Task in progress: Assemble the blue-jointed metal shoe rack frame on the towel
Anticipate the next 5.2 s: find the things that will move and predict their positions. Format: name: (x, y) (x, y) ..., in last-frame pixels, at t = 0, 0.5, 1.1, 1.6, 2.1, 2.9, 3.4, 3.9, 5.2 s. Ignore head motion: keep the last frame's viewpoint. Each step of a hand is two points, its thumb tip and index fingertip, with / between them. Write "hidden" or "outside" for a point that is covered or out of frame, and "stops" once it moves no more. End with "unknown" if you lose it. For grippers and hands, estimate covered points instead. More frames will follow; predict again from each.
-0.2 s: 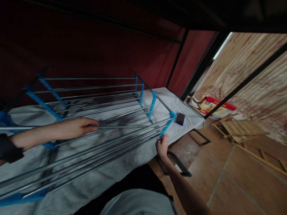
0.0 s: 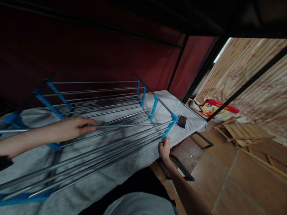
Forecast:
blue-jointed metal shoe rack frame: (103, 124) (103, 122) (103, 122) (104, 118) (104, 118) (106, 121) (112, 123) stops
long metal rod: (87, 127) (53, 117) (85, 112) (88, 111) (88, 112) (89, 113) (102, 112) (110, 112) (107, 111)
left hand: (96, 128)/(96, 130) (61, 120)/(64, 118) (90, 114)/(93, 114) (91, 113)/(93, 113) unknown
right hand: (162, 143)/(163, 137) (179, 131)/(181, 127) (157, 102)/(155, 100) (156, 103)/(154, 100) (155, 103)/(154, 101) (156, 103)/(155, 100) (126, 111)/(121, 105) (121, 111)/(117, 110) (92, 116)/(95, 116)

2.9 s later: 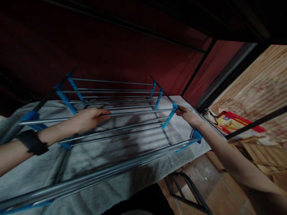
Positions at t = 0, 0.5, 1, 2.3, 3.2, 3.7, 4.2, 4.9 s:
blue-jointed metal shoe rack frame: (119, 124) (125, 127) (125, 127) (124, 125) stops
long metal rod: (105, 115) (118, 116) (125, 116) (121, 115) stops
left hand: (109, 117)/(110, 116) (110, 118)/(112, 119) (36, 103)/(45, 103) (39, 122)/(45, 121) (38, 119)/(43, 119) (38, 118)/(42, 118) (38, 118)/(44, 118) (40, 142)/(38, 131)
right hand: (176, 113)/(173, 108) (143, 118)/(138, 111) (138, 117)/(133, 114) (108, 120)/(110, 119) (108, 121)/(111, 122) (108, 120)/(110, 121) (108, 121)/(109, 121) (104, 138)/(95, 135)

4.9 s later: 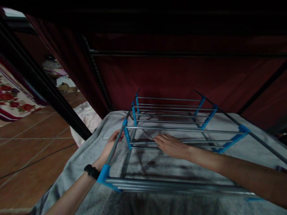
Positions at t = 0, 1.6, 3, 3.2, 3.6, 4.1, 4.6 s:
left hand: (125, 139)/(124, 131) (129, 140)/(130, 137) (131, 139)/(132, 135) (132, 141)/(132, 136) (125, 133)/(127, 128) (129, 122)/(129, 124) (129, 122)/(130, 124)
right hand: (161, 147)/(154, 142) (133, 140)/(130, 136) (131, 139)/(131, 139) (131, 138)/(131, 139) (138, 142)/(132, 140) (142, 132)/(142, 131) (142, 130)/(142, 131)

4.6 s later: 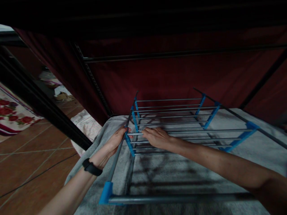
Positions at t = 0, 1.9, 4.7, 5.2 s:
blue-jointed metal shoe rack frame: (177, 137) (172, 140) (201, 164) (201, 164)
left hand: (129, 129)/(130, 131) (124, 133)/(126, 132) outside unknown
right hand: (143, 136)/(144, 137) (180, 152)/(171, 151) unknown

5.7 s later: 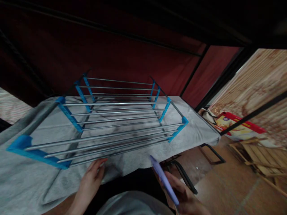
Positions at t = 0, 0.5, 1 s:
purple smartphone: (164, 179) (184, 141) (179, 139)
left hand: (105, 166)/(108, 161) (91, 163)/(101, 155) (92, 166)/(100, 157)
right hand: (182, 212)/(167, 174) (183, 148)/(193, 143) (176, 149)/(182, 141)

